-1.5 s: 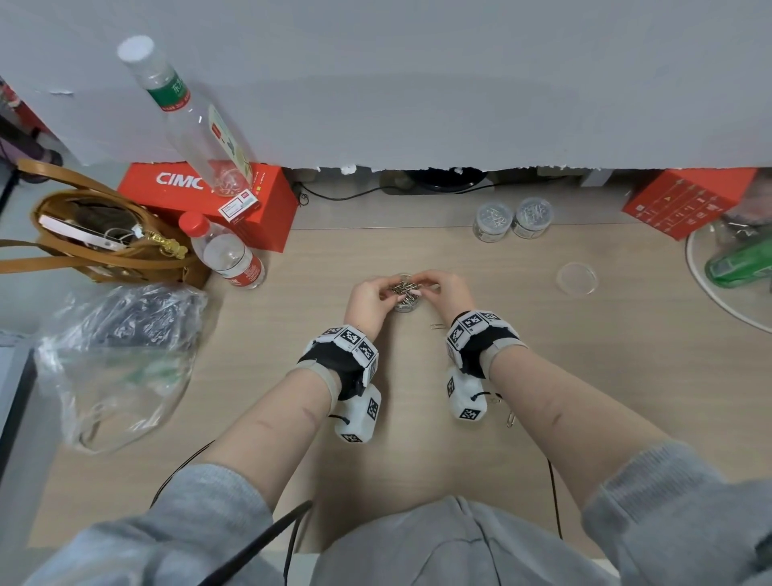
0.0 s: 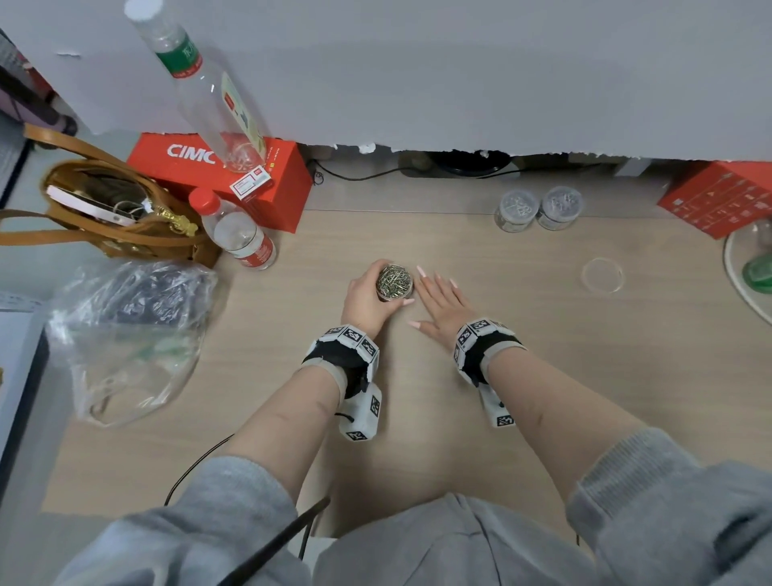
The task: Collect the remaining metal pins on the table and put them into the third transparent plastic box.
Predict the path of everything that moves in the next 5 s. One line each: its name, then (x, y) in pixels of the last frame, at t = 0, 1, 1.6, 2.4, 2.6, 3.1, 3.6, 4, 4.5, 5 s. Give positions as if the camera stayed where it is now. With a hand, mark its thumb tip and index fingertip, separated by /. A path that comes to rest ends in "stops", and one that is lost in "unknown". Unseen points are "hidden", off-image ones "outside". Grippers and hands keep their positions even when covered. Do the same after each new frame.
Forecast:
round transparent plastic box of pins: (394, 283) (471, 311) stops
bunch of small metal pins: hidden (504, 370) (508, 368) (508, 383) (511, 384) (508, 387) (506, 386) (491, 334) (467, 304) (467, 307)
left hand: (416, 300)/(395, 270) (477, 332)/(462, 301) (508, 385)/(497, 354) (520, 428)/(499, 375) (514, 413)/(495, 379) (499, 399)/(499, 389) (495, 390)/(499, 385) (483, 336)/(483, 330) (457, 307)/(454, 295) (454, 307)/(455, 299)
right hand: (411, 320)/(417, 279) (518, 383)/(510, 345) (534, 372)/(517, 354) (522, 417)/(505, 358) (522, 405)/(505, 370) (519, 397)/(512, 384) (520, 384)/(509, 374) (505, 333)/(499, 326) (482, 305)/(471, 294) (480, 300)/(474, 294)

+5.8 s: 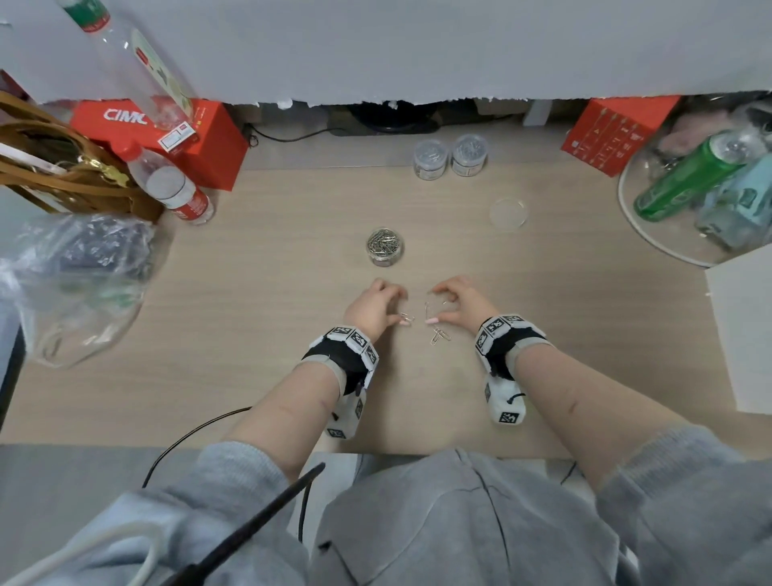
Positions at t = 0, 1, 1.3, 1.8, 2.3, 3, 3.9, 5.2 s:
bunch of small metal pins: (434, 319) (412, 311) (407, 314) (410, 311) (407, 313) (411, 308) (433, 298) (426, 308)
left hand: (407, 324)/(403, 302) (408, 321)/(405, 312) (408, 321)/(402, 306) (415, 326)/(397, 311) (403, 326)/(397, 318) (405, 318)/(406, 308) (411, 321)/(414, 290) (412, 298)/(414, 290)
right hand: (430, 320)/(432, 295) (412, 312)/(415, 302) (409, 312)/(410, 305) (422, 309)/(417, 300) (416, 311)/(409, 303) (441, 305)/(432, 298) (433, 302)/(452, 271) (434, 301)/(434, 298)

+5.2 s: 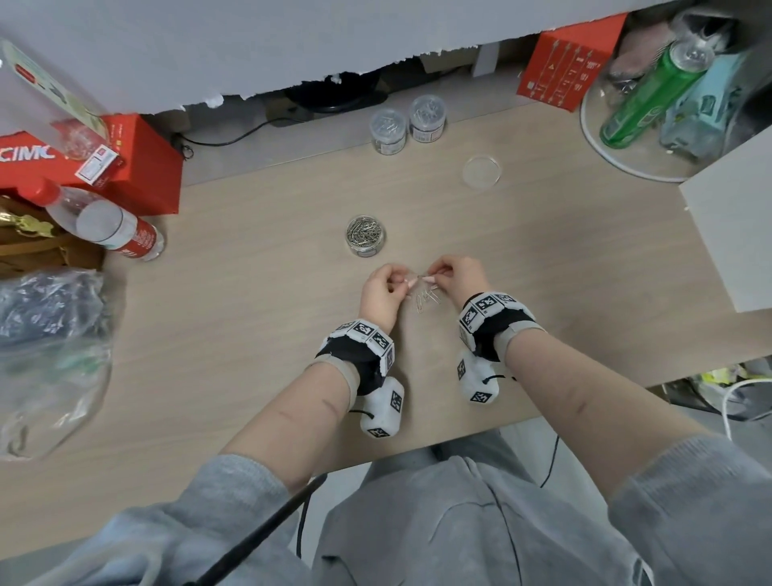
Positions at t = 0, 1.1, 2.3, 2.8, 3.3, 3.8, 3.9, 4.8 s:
bunch of small metal pins: (425, 289) (419, 292) (389, 288) (381, 295) (380, 296) (382, 298) (384, 299) (369, 303)
left hand: (408, 282)/(407, 274) (368, 266)/(403, 289) (376, 276)/(400, 285) (377, 279)/(377, 289) (380, 280)/(374, 294) (374, 280)/(391, 286) (375, 281)/(394, 284) (349, 289)/(377, 292)
right hand: (430, 280)/(429, 276) (421, 299)/(428, 285) (400, 294)/(396, 280) (418, 312)/(427, 283) (422, 300)/(424, 292) (418, 284)/(417, 275) (417, 275)/(413, 268) (406, 302)/(402, 292)

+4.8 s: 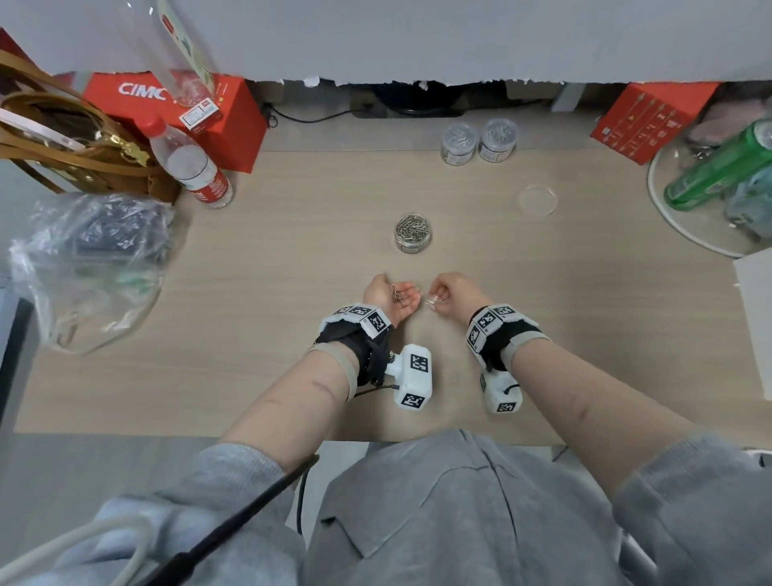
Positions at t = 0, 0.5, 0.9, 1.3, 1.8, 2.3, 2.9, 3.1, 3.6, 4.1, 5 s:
bunch of small metal pins: (399, 296) (397, 299) (393, 266) (406, 218) (406, 224) (418, 229) (418, 230) (418, 230) (472, 274) (466, 256) (429, 204)
left hand: (385, 278)/(411, 287) (386, 280)/(410, 291) (387, 245)/(398, 255) (405, 200)/(421, 207) (403, 202)/(419, 204) (405, 204)/(424, 201) (400, 206)/(421, 201) (398, 210)/(405, 211) (408, 222)/(435, 227) (405, 247)/(432, 254) (410, 223)/(401, 214)
right hand: (434, 304)/(433, 295) (430, 304)/(431, 299) (440, 272)/(444, 267) (465, 256)/(462, 253) (467, 244)/(463, 240) (482, 240)/(475, 235) (476, 271)/(474, 258) (480, 278)/(474, 262) (479, 268)/(472, 269) (468, 263)/(474, 258) (435, 201)/(432, 208)

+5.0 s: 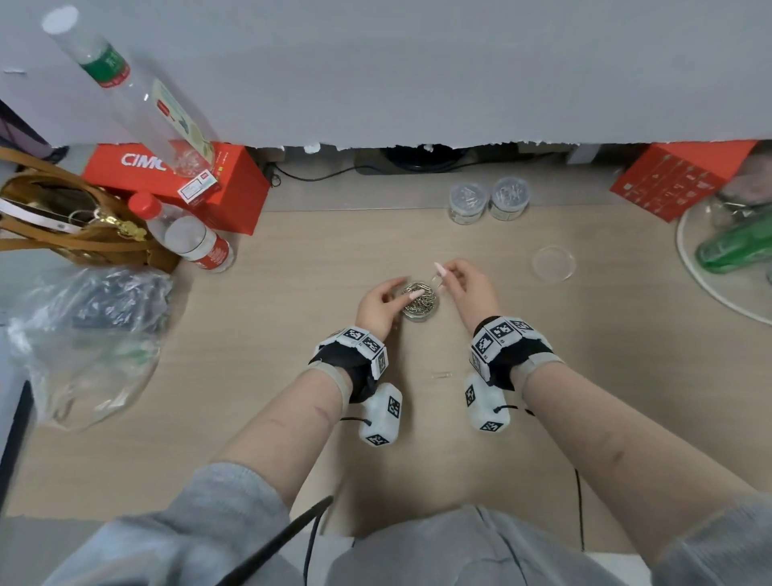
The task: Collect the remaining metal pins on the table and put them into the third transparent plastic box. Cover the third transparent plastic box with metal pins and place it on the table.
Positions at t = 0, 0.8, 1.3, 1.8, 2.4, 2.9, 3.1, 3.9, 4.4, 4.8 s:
round transparent plastic box of pins: (419, 301) (419, 301) (419, 301) (419, 301) (419, 301) (419, 301) (419, 301) (419, 301) (439, 305) (507, 316)
bunch of small metal pins: (435, 275) (442, 338) (445, 373) (439, 375) (442, 370) (427, 306) (426, 298) (418, 299) hidden hidden
left hand: (416, 291)/(407, 279) (407, 293)/(387, 276) (430, 384)/(425, 361) (427, 371)/(429, 376) (432, 373)/(435, 374) (420, 308)/(422, 303) (418, 298)/(422, 294) (431, 332)/(409, 270) (461, 324)/(439, 291) (532, 338)/(501, 301)
right hand: (441, 271)/(439, 276) (452, 344)/(457, 336) (454, 374)/(448, 366) (450, 367)/(444, 360) (461, 362)/(450, 360) (438, 305)/(437, 298) (436, 296)/(437, 292) (486, 273)/(486, 269) (525, 269)/(542, 244) (554, 246)/(545, 252)

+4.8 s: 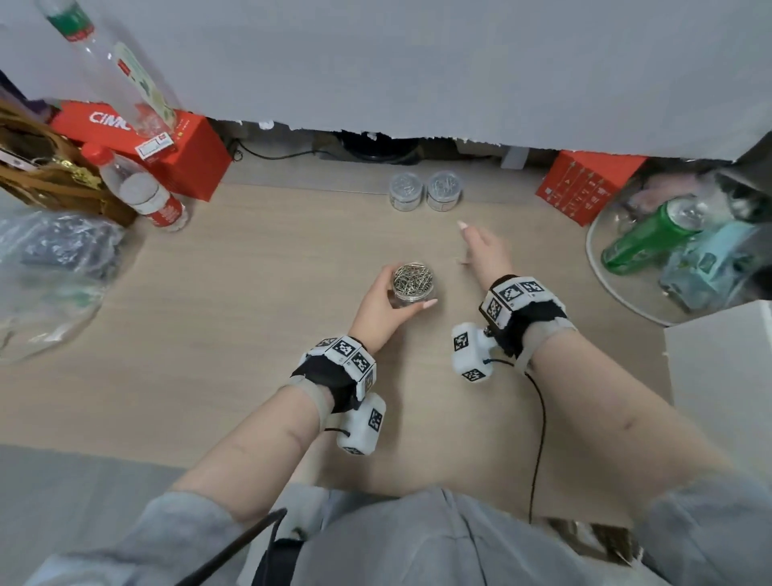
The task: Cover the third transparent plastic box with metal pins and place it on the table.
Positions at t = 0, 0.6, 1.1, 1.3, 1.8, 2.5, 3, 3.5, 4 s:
round transparent plastic box of pins: (413, 283) (373, 205) (292, 194) (283, 168) (301, 170) (336, 165) (400, 148) (424, 167) (424, 182)
round transparent plastic lid: (467, 250) (370, 194) (293, 183) (284, 154) (304, 159) (342, 156) (403, 142) (426, 164) (426, 178)
left hand: (433, 304)/(413, 271) (396, 238)/(373, 195) (314, 227)/(293, 193) (303, 201)/(280, 171) (316, 205)/(303, 158) (355, 196)/(340, 158) (417, 171)/(402, 143) (431, 188)/(418, 157) (426, 204)/(395, 169)
right hand: (460, 226)/(456, 232) (353, 216)/(384, 170) (266, 209)/(296, 154) (246, 180)/(312, 138) (272, 184)/(321, 146) (319, 144)/(353, 157) (413, 139)/(409, 141) (428, 158)/(431, 156) (457, 177)/(459, 172)

